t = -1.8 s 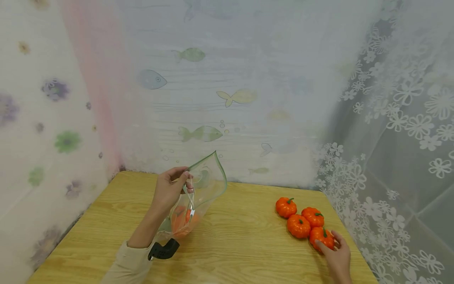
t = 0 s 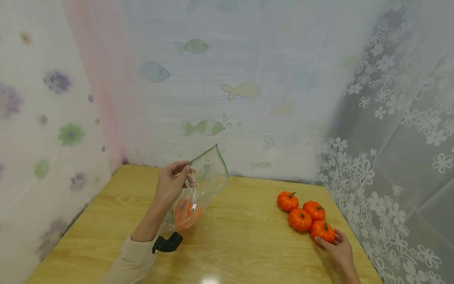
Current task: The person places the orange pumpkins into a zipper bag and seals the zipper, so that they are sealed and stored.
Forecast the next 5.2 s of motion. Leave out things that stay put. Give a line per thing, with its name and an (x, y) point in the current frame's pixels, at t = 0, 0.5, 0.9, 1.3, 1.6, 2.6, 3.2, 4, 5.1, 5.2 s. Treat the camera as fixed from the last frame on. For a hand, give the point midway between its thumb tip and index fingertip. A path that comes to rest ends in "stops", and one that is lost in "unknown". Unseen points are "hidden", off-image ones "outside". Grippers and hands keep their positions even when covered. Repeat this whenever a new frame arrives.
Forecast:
small orange pumpkin: (323, 232) (323, 232) (326, 230) (326, 228) (322, 224) (284, 222) (263, 218) (243, 209) (231, 188) (228, 186)
right hand: (325, 233) (325, 234) (327, 230) (327, 228) (322, 226) (286, 224) (265, 221) (245, 213) (233, 191) (231, 188)

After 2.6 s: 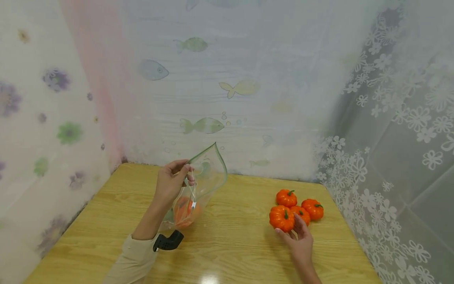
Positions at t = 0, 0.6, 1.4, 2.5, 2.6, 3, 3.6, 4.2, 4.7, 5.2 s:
small orange pumpkin: (282, 219) (261, 214) (242, 206) (229, 184) (226, 182) (218, 174) (212, 168) (213, 170) stops
right hand: (284, 220) (263, 217) (243, 209) (231, 187) (230, 185) (222, 175) (216, 169) stops

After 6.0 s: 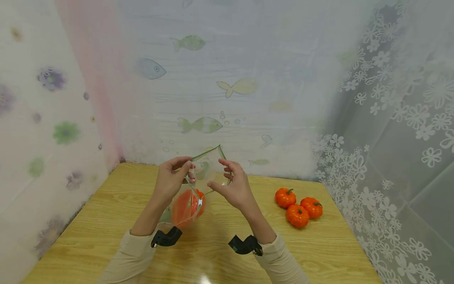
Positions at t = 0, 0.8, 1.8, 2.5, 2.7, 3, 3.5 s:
clear zipper bag with green seal: (197, 187) (198, 187) (197, 187) (196, 187) (195, 185) (195, 185) (196, 177)
small orange pumpkin: (193, 204) (194, 203) (192, 204) (192, 204) (191, 202) (191, 202) (191, 194)
small orange pumpkin: (297, 216) (297, 216) (297, 216) (296, 216) (296, 214) (291, 213) (274, 203)
small orange pumpkin: (182, 213) (180, 215) (179, 215) (178, 215) (178, 213) (178, 213) (177, 204)
right hand: (212, 171) (237, 173) (292, 196) (294, 213) (293, 211) (289, 210) (273, 206)

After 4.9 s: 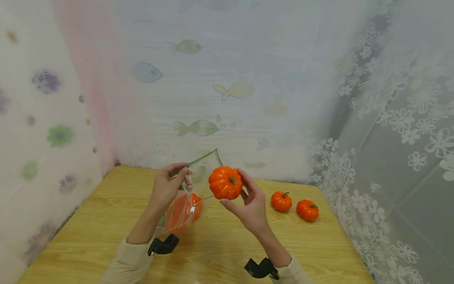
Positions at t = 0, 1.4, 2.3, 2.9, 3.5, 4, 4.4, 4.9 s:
small orange pumpkin: (226, 183) (207, 178) (203, 184) (200, 182) (196, 182) (196, 184) stops
right hand: (227, 184) (206, 175) (203, 178) (203, 173) (247, 184) (276, 199) (281, 202) (281, 200)

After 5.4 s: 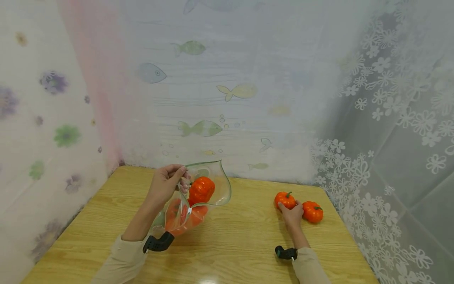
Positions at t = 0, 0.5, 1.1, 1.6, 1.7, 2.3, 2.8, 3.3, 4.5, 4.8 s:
clear zipper bag with green seal: (195, 200) (195, 199) (187, 198) (187, 198) (186, 195) (196, 216) (188, 217) (201, 247) stops
small orange pumpkin: (196, 214) (196, 214) (188, 214) (188, 214) (187, 210) (199, 234) (198, 233) (211, 265) (204, 264) (202, 266)
small orange pumpkin: (202, 190) (201, 190) (194, 190) (194, 190) (193, 188) (203, 207) (196, 208) (209, 238) (209, 234) (210, 235)
small orange pumpkin: (284, 201) (283, 200) (270, 195) (256, 189) (250, 185) (255, 212) (217, 215) (252, 267) (253, 263) (251, 266)
small orange pumpkin: (176, 220) (175, 220) (167, 219) (168, 219) (167, 215) (176, 241) (174, 239) (186, 276) (182, 277) (182, 280)
left hand: (185, 169) (184, 168) (177, 169) (178, 170) (178, 167) (184, 185) (184, 183) (198, 209) (197, 205) (201, 207)
right hand: (287, 202) (285, 200) (275, 195) (263, 191) (259, 189) (251, 199) (219, 200) (231, 228) stops

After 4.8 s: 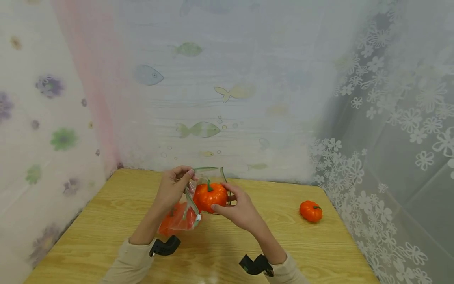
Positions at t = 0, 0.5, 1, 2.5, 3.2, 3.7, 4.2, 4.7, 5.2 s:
small orange pumpkin: (187, 217) (186, 216) (187, 215) (183, 213) (180, 210) stops
small orange pumpkin: (212, 197) (208, 194) (208, 192) (203, 195) (200, 201) stops
right hand: (214, 193) (208, 190) (204, 190) (202, 187) (249, 185) (267, 202) (291, 212) (301, 218) (312, 215)

